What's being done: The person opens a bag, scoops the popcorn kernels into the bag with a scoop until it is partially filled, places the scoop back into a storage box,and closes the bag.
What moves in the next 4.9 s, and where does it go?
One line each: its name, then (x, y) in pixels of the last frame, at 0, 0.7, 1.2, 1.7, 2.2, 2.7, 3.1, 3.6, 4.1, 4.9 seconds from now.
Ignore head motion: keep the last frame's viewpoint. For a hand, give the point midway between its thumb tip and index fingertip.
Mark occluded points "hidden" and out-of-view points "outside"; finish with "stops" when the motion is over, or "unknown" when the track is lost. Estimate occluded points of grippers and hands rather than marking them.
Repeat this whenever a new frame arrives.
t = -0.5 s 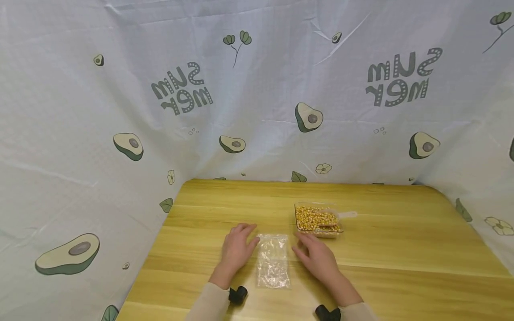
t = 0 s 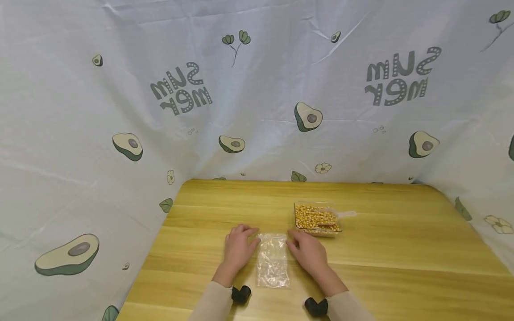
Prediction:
clear plastic zip bag: (273, 260) (271, 262) (270, 265) (272, 266) (279, 265) (286, 269) (287, 268) (293, 256) (299, 251) (296, 248)
left hand: (269, 236) (269, 239) (267, 240) (270, 238) (277, 235) (292, 237) (293, 235) (304, 239) (308, 241) (305, 237)
right hand: (297, 239) (295, 242) (295, 245) (299, 244) (302, 238) (304, 244) (306, 246) (312, 236) (309, 239) (304, 245)

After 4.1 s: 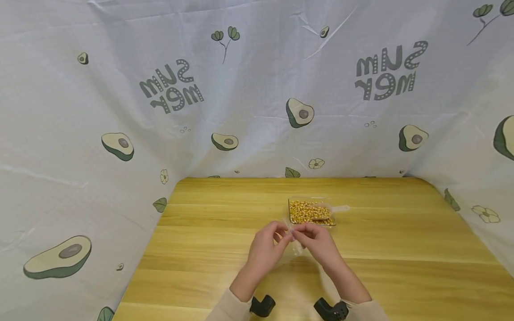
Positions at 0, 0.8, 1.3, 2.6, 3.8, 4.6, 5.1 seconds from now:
clear plastic zip bag: (292, 246) (289, 243) (288, 242) (286, 244) (285, 244) (287, 246) (282, 251)
left hand: (301, 235) (299, 232) (295, 230) (295, 235) (281, 231) (295, 223) (295, 228)

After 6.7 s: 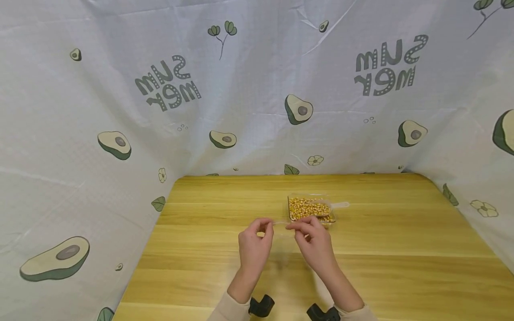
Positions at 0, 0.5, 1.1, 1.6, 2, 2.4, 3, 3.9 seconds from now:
right hand: (302, 230) (301, 227) (297, 225) (295, 225) (295, 224) (303, 222) (335, 219) (344, 212)

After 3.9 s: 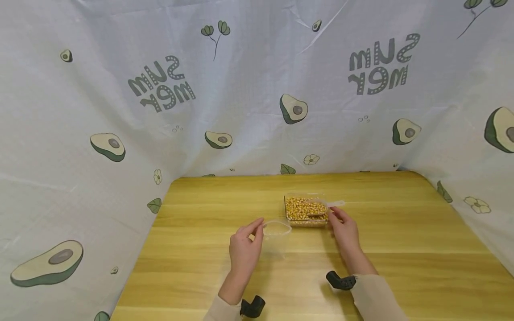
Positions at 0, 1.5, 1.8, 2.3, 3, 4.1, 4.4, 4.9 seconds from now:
clear storage box of popcorn kernels: (307, 211) (310, 218) (314, 225) (315, 234) stops
translucent plastic scoop: (320, 208) (320, 208) (320, 208) (320, 208) (320, 208) (320, 208) (330, 235) (329, 233)
right hand: (340, 210) (345, 220) (349, 227) (354, 238) (355, 241) (362, 226) stops

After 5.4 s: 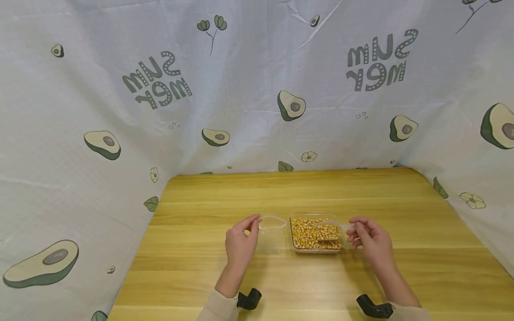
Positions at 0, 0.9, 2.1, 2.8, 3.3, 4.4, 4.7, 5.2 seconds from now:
translucent plastic scoop: (330, 231) (330, 232) (328, 230) (330, 231) (325, 226) (298, 220) (292, 222) (283, 221)
right hand: (364, 224) (365, 227) (370, 227) (371, 227) (369, 223) (348, 214) (341, 213) (337, 211)

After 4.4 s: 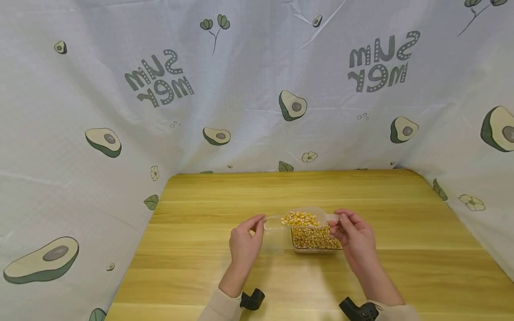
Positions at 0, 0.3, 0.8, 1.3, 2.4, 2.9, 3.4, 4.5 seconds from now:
translucent plastic scoop: (306, 218) (300, 218) (296, 218) (293, 219) (292, 218) (293, 217) (294, 218) (332, 225)
right hand: (348, 214) (341, 213) (337, 211) (334, 210) (332, 209) (334, 209) (336, 209) (373, 226)

